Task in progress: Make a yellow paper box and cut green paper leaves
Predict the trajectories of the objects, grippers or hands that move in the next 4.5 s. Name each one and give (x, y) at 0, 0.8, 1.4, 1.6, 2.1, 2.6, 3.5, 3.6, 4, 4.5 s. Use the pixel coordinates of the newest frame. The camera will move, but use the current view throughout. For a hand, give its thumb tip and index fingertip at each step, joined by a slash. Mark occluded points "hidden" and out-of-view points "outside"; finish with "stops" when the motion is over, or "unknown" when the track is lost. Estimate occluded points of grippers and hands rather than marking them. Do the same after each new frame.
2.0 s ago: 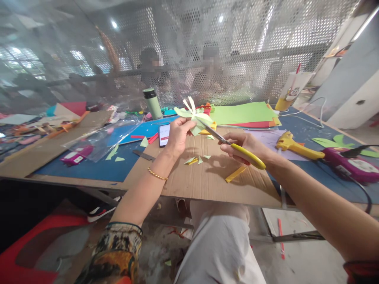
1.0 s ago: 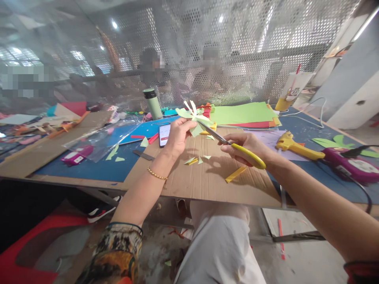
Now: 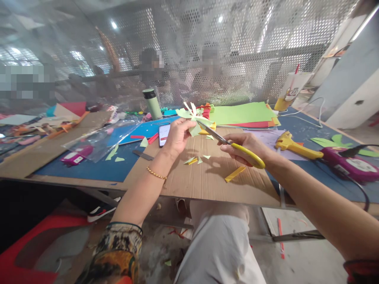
yellow-handled scissors: (235, 147) (236, 147) (222, 162) (222, 163) (225, 162) stops
light green paper leaf cutout: (194, 118) (194, 117) (201, 124) (205, 128) (215, 139) (216, 139) (217, 139) (217, 139) (219, 137) (217, 140)
light green paper leaf cutout: (194, 118) (194, 117) (201, 124) (205, 128) (215, 139) (216, 139) (217, 139) (217, 139) (219, 137) (217, 140)
left hand: (197, 123)/(188, 126) (195, 122)/(189, 124) (201, 131)/(198, 129) (206, 135)/(202, 134) (215, 146)/(213, 144) (217, 145)/(215, 145) (218, 140)/(216, 140) (218, 140)/(215, 141) (220, 128)/(212, 141) (223, 141)/(216, 140)
right hand: (214, 149)/(218, 148) (215, 150)/(220, 148) (220, 158)/(213, 150) (220, 155)/(217, 155) (211, 139)/(222, 143) (214, 137)/(223, 144) (210, 138)/(221, 143) (212, 137)/(222, 143) (214, 136)/(223, 143) (211, 138)/(225, 145)

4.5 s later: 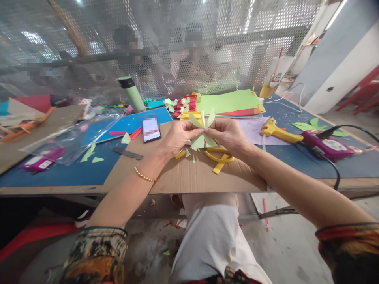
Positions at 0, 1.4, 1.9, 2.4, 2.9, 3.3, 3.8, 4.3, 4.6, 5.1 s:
light green paper leaf cutout: (204, 131) (201, 129) (198, 124) (199, 120) (186, 126) (178, 131) (173, 131) (184, 117) (188, 116) (187, 128)
light green paper leaf cutout: (204, 131) (199, 129) (195, 124) (194, 122) (179, 131) (168, 137) (163, 139) (170, 143) (142, 140) (111, 153)
left hand: (210, 132)/(203, 132) (204, 130)/(202, 130) (200, 124)/(194, 128) (203, 122)/(198, 124) (186, 127)/(182, 133) (182, 131)/(180, 134) (177, 133)/(170, 135) (182, 141)/(175, 140) (156, 142)/(150, 141) (115, 145)/(113, 146)
right hand: (197, 129)/(212, 136) (199, 121)/(205, 130) (190, 125)/(203, 130) (195, 121)/(207, 126) (186, 123)/(197, 133) (175, 131)/(183, 136) (174, 128)/(179, 132) (183, 114)/(190, 120) (185, 115)/(194, 119) (185, 128)/(190, 130)

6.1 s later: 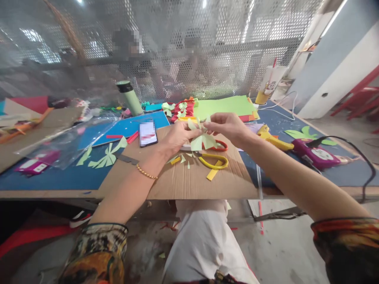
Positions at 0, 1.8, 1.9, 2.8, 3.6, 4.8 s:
yellow hot glue gun: (271, 137) (271, 137) (271, 137) (264, 138) (260, 123) (228, 116)
left hand: (207, 131)/(203, 130) (201, 132)/(198, 132) (205, 136)/(201, 136) (202, 135)/(196, 135) (200, 136)/(196, 135) (210, 137)/(200, 138)
right hand: (197, 121)/(208, 128) (279, 118)/(283, 123) (277, 138)/(275, 139) (257, 146)/(270, 141) (254, 126)/(253, 130) (204, 129)/(216, 126)

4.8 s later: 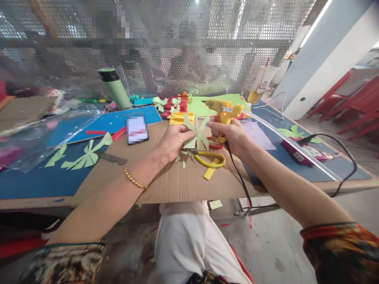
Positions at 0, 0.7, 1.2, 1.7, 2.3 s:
yellow-handled scissors: (205, 158) (205, 158) (205, 158) (205, 158) (228, 145)
light green paper leaf cutout: (198, 132) (186, 126) (183, 122) (159, 124) (162, 139)
yellow hot glue gun: (226, 111) (217, 120) (224, 114) (211, 140) (236, 129)
red-handled scissors: (211, 144) (211, 144) (211, 144) (198, 145) (221, 135)
yellow paper strip: (211, 170) (211, 170) (211, 170) (211, 170) (227, 161)
left hand: (206, 134)/(195, 134) (186, 128)/(184, 127) (182, 123)/(180, 120) (159, 126)/(155, 124) (160, 141)/(161, 137)
right hand: (200, 125)/(212, 122) (201, 127)/(215, 137) (206, 125)/(213, 132) (206, 157)/(217, 151) (225, 143)/(241, 143)

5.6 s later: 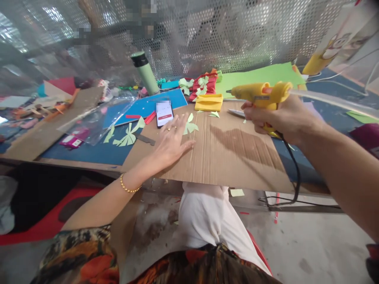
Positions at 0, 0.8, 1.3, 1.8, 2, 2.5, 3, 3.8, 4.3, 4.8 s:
light green paper leaf cutout: (189, 124) (223, 134) (223, 136) (219, 135) (219, 136) (224, 136) (227, 136) (219, 133) stops
yellow hot glue gun: (264, 95) (258, 108) (261, 105) (257, 111) (258, 111) (261, 110) (261, 112) (247, 119) stops
left hand: (196, 142)/(192, 119) (212, 127)/(214, 129) (213, 127)/(212, 129) (207, 123)/(209, 126) (214, 132)/(215, 136) (224, 163)/(228, 143) (219, 140)/(223, 137) (207, 130)/(205, 124) (210, 128)/(203, 127) unknown
right hand: (235, 112)/(240, 107) (255, 111)/(255, 133) (259, 102)/(254, 127) (252, 112)/(247, 132) (253, 112)/(248, 133) (256, 110)/(251, 130) (256, 114)/(261, 138) (239, 121)/(235, 140) stops

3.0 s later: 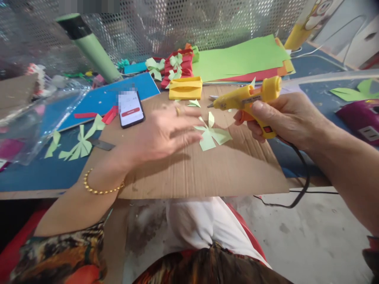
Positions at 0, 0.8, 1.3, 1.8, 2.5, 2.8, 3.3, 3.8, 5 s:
light green paper leaf cutout: (210, 132) (201, 128) (202, 129) (203, 129) (203, 129) (203, 129) (203, 129) (204, 129) (207, 129)
yellow hot glue gun: (250, 98) (233, 109) stops
left hand: (201, 138)/(206, 133) (187, 125)/(184, 117) (190, 122)/(182, 121) unknown
right hand: (245, 101)/(250, 130) (224, 112)/(221, 135) (225, 110)/(220, 135) (225, 110)/(219, 137) (224, 111)/(220, 137) (223, 110)/(220, 137) (223, 110)/(221, 136) (224, 109)/(221, 135) (224, 105)/(221, 134)

